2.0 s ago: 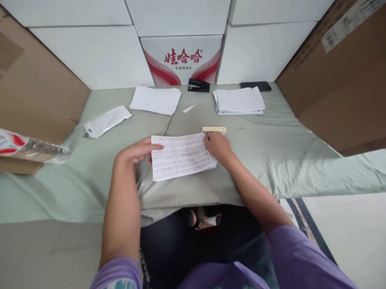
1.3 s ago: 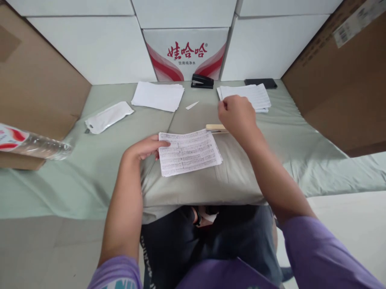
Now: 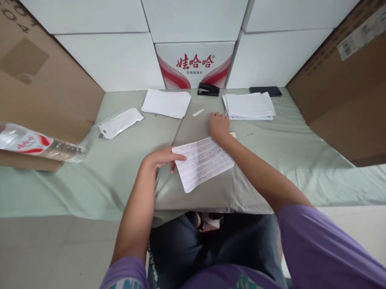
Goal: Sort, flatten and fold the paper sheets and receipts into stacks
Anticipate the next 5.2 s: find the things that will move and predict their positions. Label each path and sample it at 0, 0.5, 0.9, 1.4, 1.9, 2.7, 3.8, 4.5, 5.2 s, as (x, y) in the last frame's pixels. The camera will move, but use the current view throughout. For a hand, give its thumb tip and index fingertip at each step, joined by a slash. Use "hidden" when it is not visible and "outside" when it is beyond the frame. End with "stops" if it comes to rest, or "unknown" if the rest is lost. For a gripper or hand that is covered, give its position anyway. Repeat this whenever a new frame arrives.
paper sheets printed with tables: (203, 162) (202, 162) (202, 162) (202, 162) (202, 162) (205, 163) (201, 142) (273, 90) (257, 103)
right hand: (214, 120)/(212, 118) (213, 122)/(209, 119) (209, 121)/(209, 120) (210, 122)/(209, 120) (215, 119)/(212, 117) (215, 112)/(213, 119) (204, 138)/(207, 139) (265, 107)/(255, 101) (243, 118)/(243, 111)

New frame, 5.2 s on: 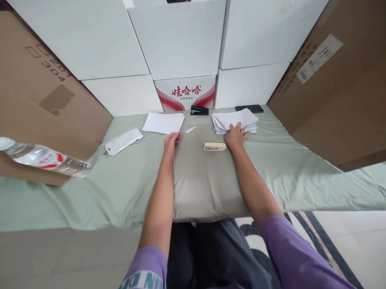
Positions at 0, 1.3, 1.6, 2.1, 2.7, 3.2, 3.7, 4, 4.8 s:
blank white paper sheet: (163, 122) (163, 122) (163, 122) (163, 122) (159, 108) (168, 137) (178, 126) (202, 115) (188, 116)
bunch of printed paper sheets: hidden hidden hidden hidden (150, 99) (154, 123) (156, 143) (161, 135) (163, 136)
left hand: (178, 134)/(180, 135) (180, 141)/(179, 134) (179, 138)/(174, 128) (167, 131)/(169, 133) (139, 118)/(142, 124) (140, 129)/(144, 137) (139, 130)/(145, 131) (136, 130)/(143, 131) (141, 129)/(144, 129)
right hand: (230, 132)/(230, 126) (228, 130)/(231, 128) (227, 130)/(231, 128) (228, 130)/(231, 128) (226, 123)/(227, 121) (189, 138)/(185, 132) (195, 127)/(193, 128) (211, 113)/(208, 113) (202, 122)/(200, 122)

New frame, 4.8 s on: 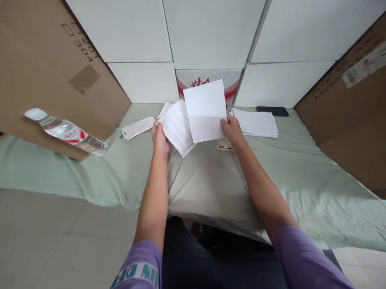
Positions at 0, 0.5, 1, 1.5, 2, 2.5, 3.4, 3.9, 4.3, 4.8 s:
blank white paper sheet: (206, 111) (186, 128) (198, 117) (203, 110) (203, 138) (199, 143) (186, 139) (188, 139) (194, 139) (197, 139)
left hand: (158, 118)/(160, 118) (178, 125)/(175, 122) (190, 132)/(191, 129) (185, 126)/(180, 123) (187, 127)/(180, 120) unknown
right hand: (220, 119)/(218, 119) (204, 130)/(202, 131) (209, 123)/(207, 120) (221, 115)/(221, 114) (219, 145)/(217, 143) (215, 155)/(208, 150) (213, 150)/(206, 144) (213, 149)/(211, 153) (212, 150)/(211, 150) (217, 146)/(216, 151)

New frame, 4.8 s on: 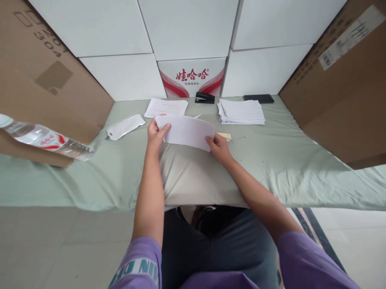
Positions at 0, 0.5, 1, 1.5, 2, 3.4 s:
blank white paper sheet: (187, 132) (183, 148) (188, 153) (190, 154) (193, 155) (197, 159)
left hand: (170, 124)/(164, 118) (169, 135)/(169, 136) (174, 142)/(173, 143) (175, 143)/(175, 143) (177, 147)/(173, 145) (177, 156)/(176, 155)
right hand: (207, 137)/(207, 142) (202, 148)/(201, 143) (211, 148)/(213, 153) (232, 123)/(230, 131) (213, 124)/(212, 127) (210, 120)/(212, 124)

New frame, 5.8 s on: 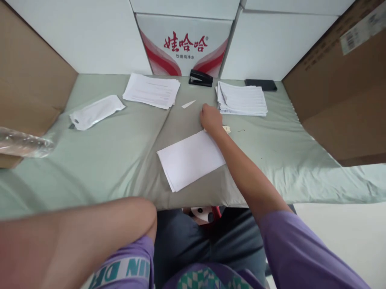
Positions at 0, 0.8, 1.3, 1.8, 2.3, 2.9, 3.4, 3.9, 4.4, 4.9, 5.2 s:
blank white paper sheet: (192, 159) (192, 159) (193, 162) (194, 162) (195, 149) (203, 87) (247, 92) (246, 93) (244, 91) (248, 92) (248, 92)
paper sheet with printed text: (152, 91) (152, 91) (152, 91) (152, 91) (152, 91) (152, 91) (152, 91) (152, 91) (152, 91) (158, 76) (191, 96)
right hand: (205, 110)/(203, 112) (207, 107)/(205, 109) (213, 105)/(211, 109) (214, 104)/(211, 109) (206, 99)/(206, 109) (220, 90)/(217, 97) (246, 104)/(243, 99) (238, 109)/(235, 109) (249, 99)/(248, 91) (237, 85)/(232, 86) (191, 99)/(189, 103)

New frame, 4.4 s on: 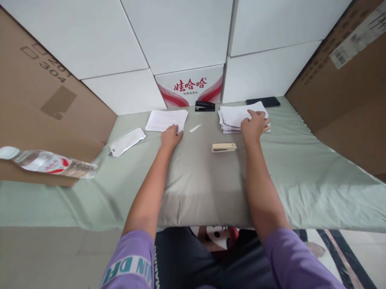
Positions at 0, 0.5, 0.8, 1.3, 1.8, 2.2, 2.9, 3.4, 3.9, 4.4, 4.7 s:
paper sheet with printed text: (166, 120) (170, 111) (196, 123) (216, 115) (196, 130) (188, 130) (178, 128) (179, 134) (181, 135) stops
white paper sheet: hidden (179, 121) (179, 121) (166, 120) (170, 133) (165, 138) (145, 132) hidden hidden hidden hidden
left hand: (182, 132)/(179, 127) (165, 124)/(167, 132) (196, 140)/(199, 137) (176, 133)/(175, 131) (187, 143)/(187, 143) (189, 146)/(189, 148) (155, 132)/(151, 127) (162, 134)/(160, 132) (166, 135)/(165, 132) (167, 135)/(167, 133) (170, 136)/(170, 135)
right hand: (248, 119)/(247, 112) (233, 110)/(229, 111) (195, 126)/(194, 129) (214, 115)/(215, 110) (194, 132)/(193, 130) (192, 141)/(189, 131) (197, 133)/(193, 130) (197, 132)/(196, 131) (198, 129)/(196, 130) (201, 128)/(200, 127) (203, 131)/(200, 131)

